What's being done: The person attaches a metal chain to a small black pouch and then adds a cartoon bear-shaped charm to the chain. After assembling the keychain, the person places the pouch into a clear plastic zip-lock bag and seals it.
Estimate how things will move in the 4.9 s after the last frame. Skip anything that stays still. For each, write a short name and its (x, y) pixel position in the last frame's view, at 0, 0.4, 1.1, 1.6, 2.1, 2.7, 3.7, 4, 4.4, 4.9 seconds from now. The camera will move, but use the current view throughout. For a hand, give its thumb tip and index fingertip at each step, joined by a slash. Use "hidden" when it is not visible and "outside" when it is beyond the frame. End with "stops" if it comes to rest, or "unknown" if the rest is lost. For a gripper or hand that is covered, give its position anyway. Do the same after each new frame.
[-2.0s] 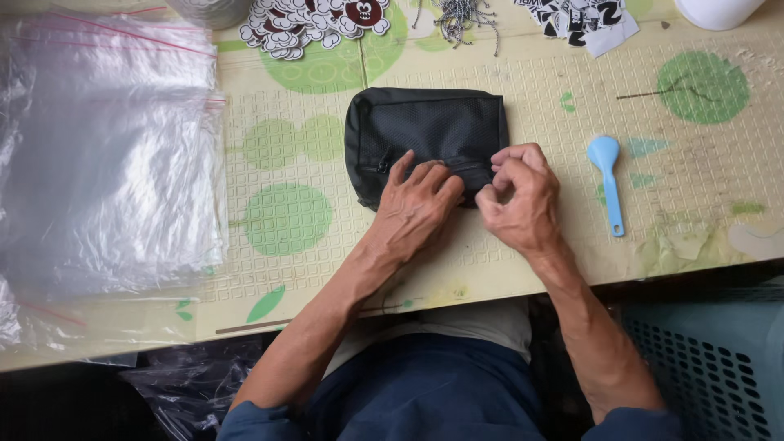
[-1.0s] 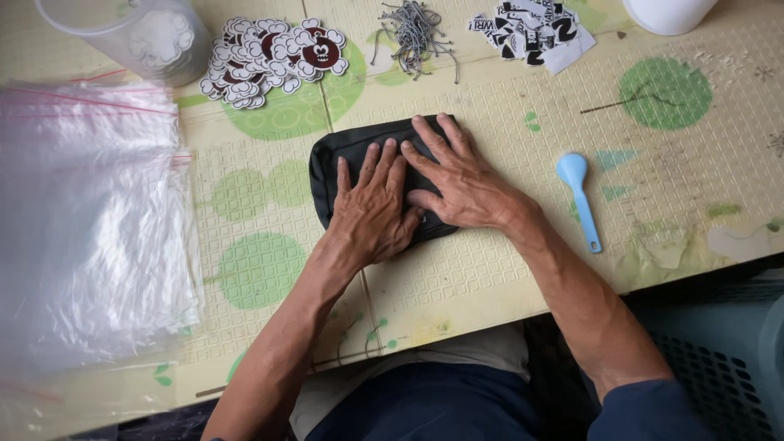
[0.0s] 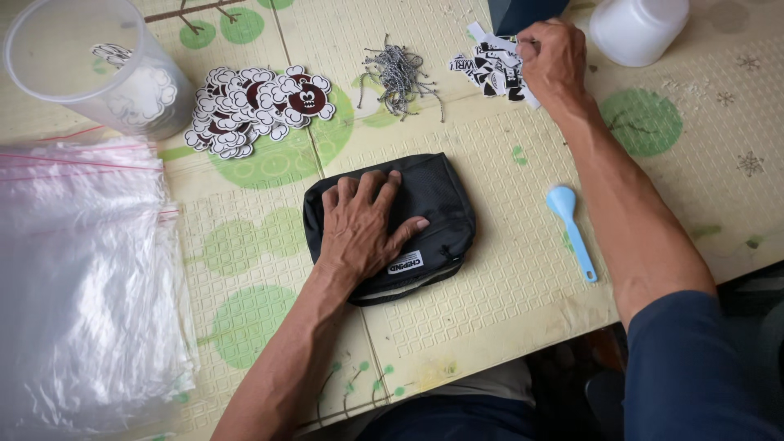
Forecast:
white NAWRI label sticker: hidden hidden (387, 186) (377, 185) (376, 191) (374, 195) (363, 216) stops
left hand: (425, 221)/(396, 174) (424, 221)/(397, 175) (375, 182)/(374, 175) (362, 188)/(370, 180) (356, 190)/(367, 181) (360, 199)/(371, 190) (327, 182)/(315, 171) (322, 182)/(316, 171) (331, 188)/(323, 169) (306, 152)/(313, 173)
right hand: (527, 44)/(520, 43) (536, 50)/(519, 39) (401, 180)/(388, 179) (392, 197)/(382, 186) (389, 196)/(382, 187) (383, 198)/(380, 193) (373, 221)/(360, 208) (413, 164)/(408, 158) (408, 165)/(408, 164) (414, 67)/(414, 69)

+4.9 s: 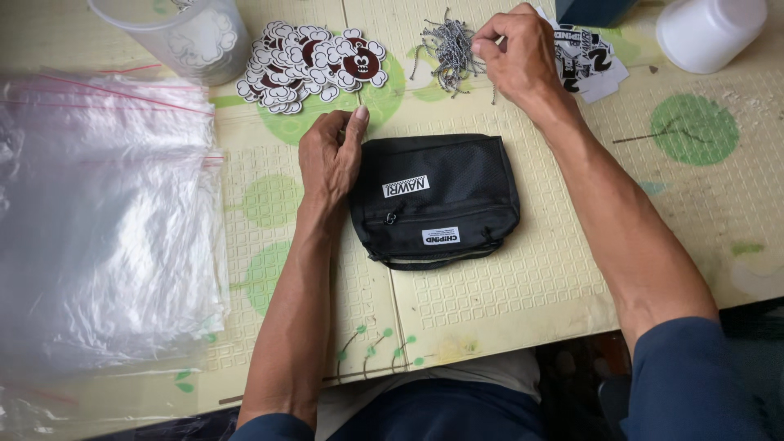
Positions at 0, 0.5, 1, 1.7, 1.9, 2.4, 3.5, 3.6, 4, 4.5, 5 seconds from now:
thin silver-grey chain cord: hidden hidden (477, 32) (402, 136) (392, 129) (419, 131) (415, 154) stops
left hand: (362, 110)/(362, 135) (360, 107)/(361, 129) (355, 102)/(352, 96) (398, 133)/(401, 123) (371, 111)/(369, 103) (417, 147)/(403, 124) (395, 123)/(384, 110) (402, 135)/(393, 111) (389, 124)/(382, 110) (396, 133)/(394, 121) (390, 132)/(386, 118)
right hand: (474, 41)/(474, 44) (438, 51)/(444, 50) (468, 7)/outside (398, 137)/(409, 119) (404, 149)/(411, 130) (421, 108)/(431, 93) (403, 148)/(410, 125) (405, 150)/(410, 126) (404, 149)/(411, 131) stops

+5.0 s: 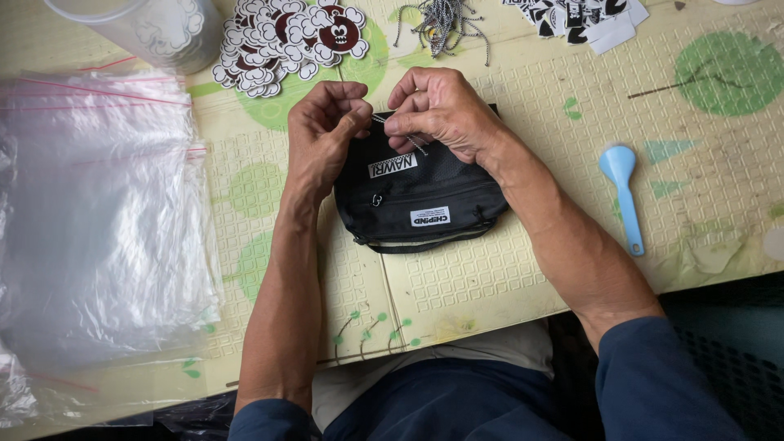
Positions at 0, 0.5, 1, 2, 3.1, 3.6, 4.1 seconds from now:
thin silver-grey chain cord: (398, 129) (396, 126) (394, 121) (525, 217) (503, 231) (504, 233) (496, 230)
left hand: (368, 108)/(364, 93) (362, 104)/(349, 94) (370, 103)/(354, 99) (485, 217)/(476, 198) (475, 212)/(467, 179) stops
right hand: (383, 128)/(393, 108) (385, 128)/(385, 116) (376, 137)/(374, 106) (520, 207)/(518, 207) (507, 224)/(495, 222) (498, 223)/(499, 219) (496, 219)/(484, 218)

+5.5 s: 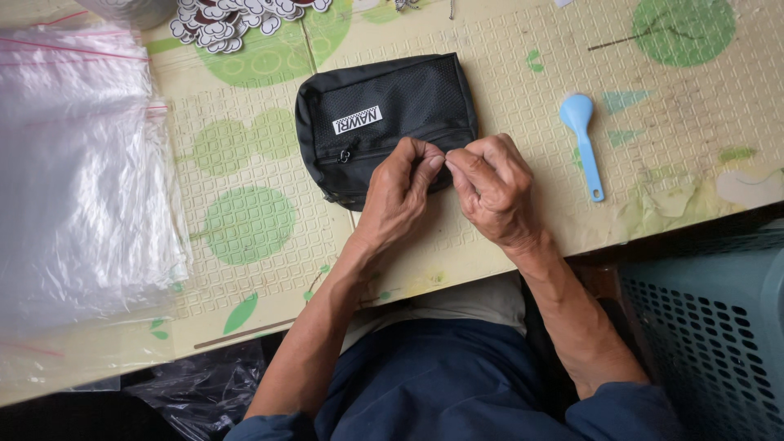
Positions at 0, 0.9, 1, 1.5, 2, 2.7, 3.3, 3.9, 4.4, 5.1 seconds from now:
thin silver-grey chain cord: (451, 165) (448, 175) (447, 176) (456, 171) (467, 151) (466, 153) (448, 157) (444, 155) (449, 162) (446, 163)
left hand: (439, 158)/(439, 160) (432, 158)/(420, 142) (433, 158)/(421, 142) (435, 166)/(424, 133) (425, 179)/(415, 144) (436, 146)/(436, 128) (432, 151)/(426, 127) (433, 155)/(426, 130) (434, 155)/(425, 131) (442, 160)/(431, 137)
right hand: (452, 158)/(447, 157) (449, 164)/(444, 175) (449, 166)/(444, 176) (450, 165)/(446, 166) (470, 148)/(466, 149) (466, 150)/(462, 149) (449, 153)/(448, 154) (444, 151)/(449, 160) (454, 153)/(457, 161) (444, 157)/(449, 169)

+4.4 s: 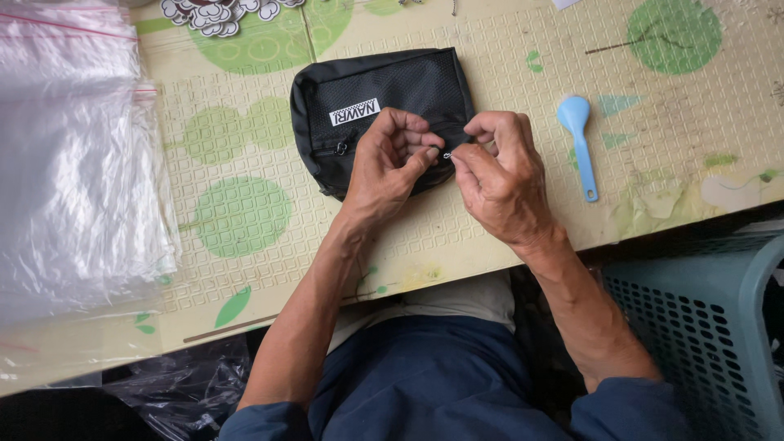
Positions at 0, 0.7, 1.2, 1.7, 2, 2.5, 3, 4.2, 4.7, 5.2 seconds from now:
thin silver-grey chain cord: (452, 157) (448, 158) (450, 163) (447, 162) (447, 163) (442, 165) (450, 159) (458, 193) (453, 191) (463, 179)
left hand: (435, 150)/(427, 126) (443, 156)/(433, 132) (424, 161)/(434, 125) (433, 161)/(441, 133) (432, 160)/(437, 135) (431, 157)/(436, 138) (437, 152)/(447, 143) (441, 152)/(442, 137) (437, 150)/(433, 128) (436, 150)/(434, 133)
right hand: (457, 148)/(460, 157) (446, 152)/(451, 164) (444, 160)/(447, 159) (445, 159)/(449, 160) (456, 161)/(443, 157) (440, 167)/(445, 170) (449, 162)/(444, 166) (466, 173)/(459, 173) (458, 185)/(456, 178) (471, 169)/(466, 165)

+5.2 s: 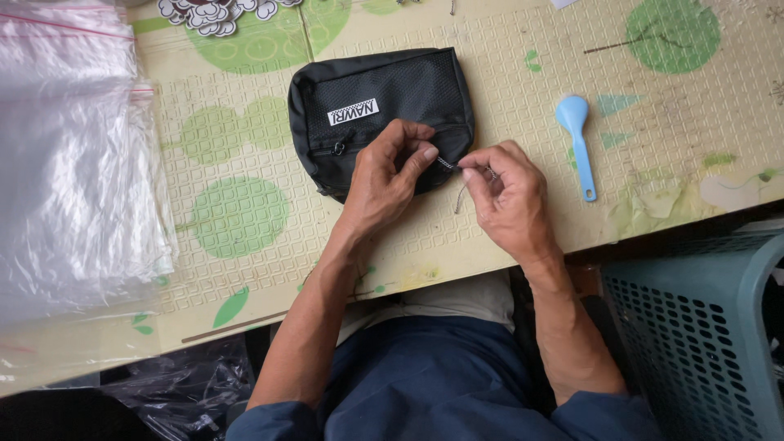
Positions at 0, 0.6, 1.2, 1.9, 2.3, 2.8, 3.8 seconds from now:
thin silver-grey chain cord: (461, 179) (444, 188) (445, 168) (449, 172) (452, 169) (452, 164) (457, 165)
right hand: (468, 169)/(464, 165) (454, 171)/(453, 162) (429, 171)/(442, 152) (461, 175)/(449, 164) (462, 155)/(447, 159) (440, 166)/(439, 158) (440, 162)/(441, 159)

